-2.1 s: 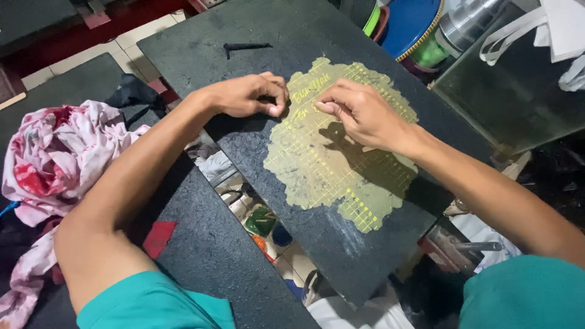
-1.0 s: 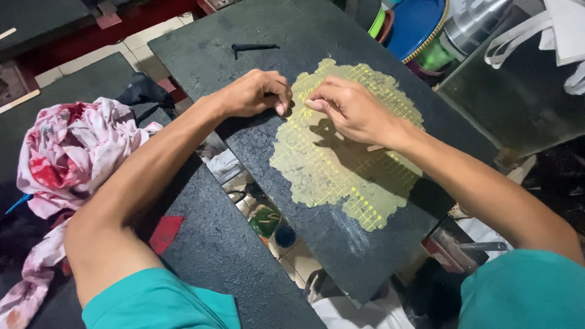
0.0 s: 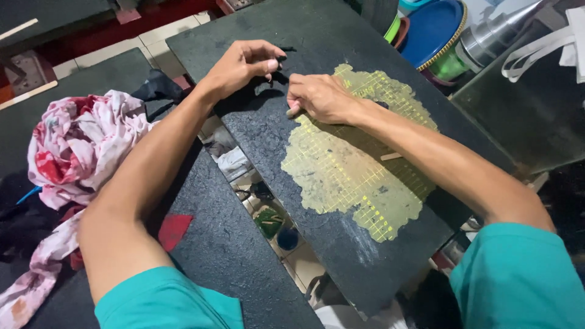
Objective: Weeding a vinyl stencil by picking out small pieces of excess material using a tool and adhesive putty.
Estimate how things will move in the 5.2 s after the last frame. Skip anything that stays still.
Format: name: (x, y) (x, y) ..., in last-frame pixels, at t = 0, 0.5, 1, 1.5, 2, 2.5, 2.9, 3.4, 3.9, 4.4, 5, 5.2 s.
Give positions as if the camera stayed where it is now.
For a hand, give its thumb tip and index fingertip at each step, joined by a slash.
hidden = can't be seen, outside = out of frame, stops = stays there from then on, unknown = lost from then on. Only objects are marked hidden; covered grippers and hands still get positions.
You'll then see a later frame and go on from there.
black putty ball: (381, 105) (381, 105) (381, 105) (381, 105) (381, 105) (382, 91) (389, 67) (384, 63) (386, 70) (382, 62) (387, 67) (389, 67)
left hand: (278, 64)/(285, 58) (275, 63)/(281, 58) (277, 63)/(283, 59) (272, 55)/(278, 49) (347, 94)/(362, 80) (379, 97)/(394, 84) (389, 72)/(396, 56) (382, 71)/(386, 58) (389, 79)/(402, 64) (388, 73)/(398, 50) (384, 74)/(392, 52) (383, 76)/(393, 56)
right hand: (289, 104)/(297, 106) (295, 97)/(297, 103) (292, 102)/(298, 102) (280, 67)/(289, 57) (388, 65)/(408, 61) (413, 86)/(403, 86) (401, 50)/(408, 49) (387, 61)/(392, 61) (389, 69)/(403, 78) (386, 65)/(389, 49) (390, 62)/(391, 59) (389, 67)/(399, 65)

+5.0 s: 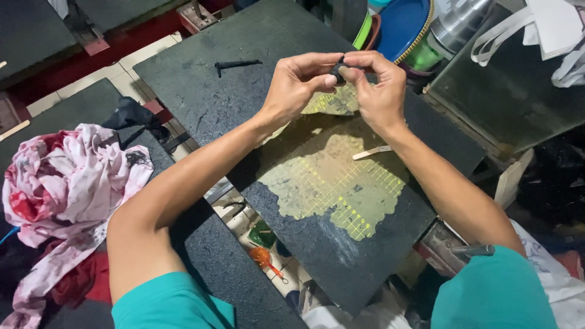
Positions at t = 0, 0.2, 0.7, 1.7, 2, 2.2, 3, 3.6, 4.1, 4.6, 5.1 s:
black putty ball: (339, 71) (341, 72) (349, 78) (343, 77) (340, 89) (338, 94) (343, 85) (341, 78) (370, 61) stops
left hand: (338, 78)/(343, 57) (338, 80)/(343, 60) (334, 77)/(327, 65) (331, 79)/(336, 75) (337, 87)/(331, 86) (341, 93)/(325, 84) (267, 90)/(273, 89) (266, 121)/(266, 122) (265, 113)/(264, 120) (265, 134)/(268, 134) (254, 129)/(262, 136)
right hand: (343, 66)/(344, 63) (342, 71)/(351, 68) (352, 69)/(352, 67) (335, 89)/(337, 66) (333, 100)/(341, 69) (325, 109)/(332, 75) (345, 69)/(334, 63) (343, 70)/(335, 64) (360, 59)/(365, 43) stops

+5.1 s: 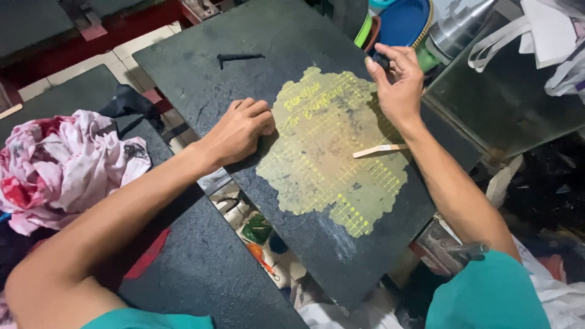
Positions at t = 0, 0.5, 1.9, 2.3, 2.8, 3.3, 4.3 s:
black putty ball: (381, 61) (382, 61) (385, 61) (384, 62) (387, 61) (387, 61) (364, 72)
left hand: (257, 125)/(265, 132) (264, 130)/(267, 128) (260, 126)/(266, 128) (265, 128)/(267, 130) (266, 128)/(273, 122) (269, 126)/(266, 131) (264, 130)/(269, 131)
right hand: (370, 61)/(376, 44) (372, 60)/(379, 44) (373, 60)/(380, 44) (375, 61)/(381, 44) (376, 60)/(383, 43) (376, 59)/(383, 42) (353, 77)/(360, 52)

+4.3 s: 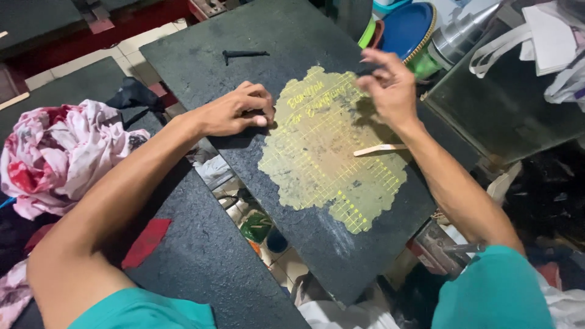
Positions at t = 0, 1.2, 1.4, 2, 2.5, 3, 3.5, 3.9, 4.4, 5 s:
black putty ball: (367, 69) (267, 122) (267, 121) (269, 121) (266, 120) (262, 118) (260, 112) (271, 76) (280, 97) (271, 108)
left hand: (268, 123)/(272, 125) (243, 88)/(242, 85) (232, 72)/(232, 74) (242, 77)/(244, 75) (244, 80)/(246, 79) (245, 83)/(247, 78) (246, 87)/(246, 81) (260, 107)/(254, 107) (255, 123)/(255, 123) (259, 126)/(254, 123)
right hand: (357, 74)/(365, 50) (275, 141)/(249, 122) (279, 126)/(251, 120) (287, 122)/(264, 123) (282, 121)/(261, 120) (262, 123)/(255, 112) (257, 121)/(252, 111) (268, 93)/(265, 70) (280, 117)/(269, 94) (275, 117)/(254, 92)

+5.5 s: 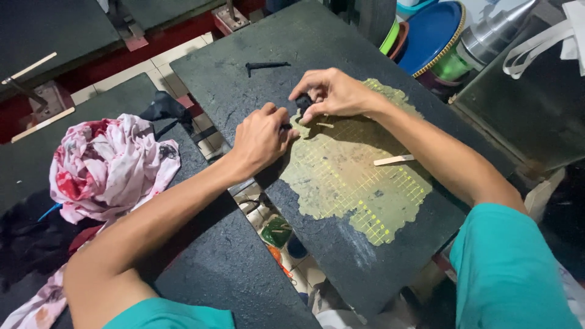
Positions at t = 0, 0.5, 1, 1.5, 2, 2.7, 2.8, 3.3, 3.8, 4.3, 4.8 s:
black putty ball: (303, 101) (306, 91) (303, 94) (293, 123) (283, 136) (306, 46) (312, 45) (336, 97) (341, 108) (349, 107) (348, 107)
left hand: (294, 134)/(284, 127) (284, 130)/(281, 126) (284, 121)/(282, 122) (259, 94)/(257, 96) (251, 97)/(243, 94) (278, 131)/(294, 127) (281, 139)/(294, 136) (292, 138)/(282, 138) stops
right hand: (304, 122)/(295, 98) (302, 106)/(293, 83) (300, 102)/(291, 94) (297, 129)/(277, 114) (289, 135)/(273, 139) (299, 54)/(294, 44) (308, 47)/(296, 30) (335, 85)/(326, 88) (340, 101)/(333, 97) (347, 101)/(339, 95) (348, 101)/(340, 96)

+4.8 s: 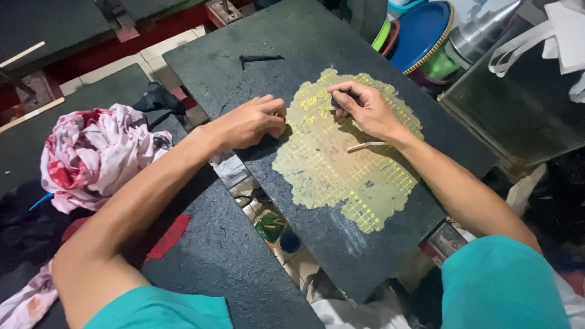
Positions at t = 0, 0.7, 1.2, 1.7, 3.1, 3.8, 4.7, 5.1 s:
left hand: (283, 131)/(275, 134) (281, 142)/(281, 139) (283, 136)/(276, 140) (282, 141)/(276, 141) (273, 140)/(275, 140) (279, 141)/(270, 142) (282, 142)/(269, 119) (275, 133)/(268, 134)

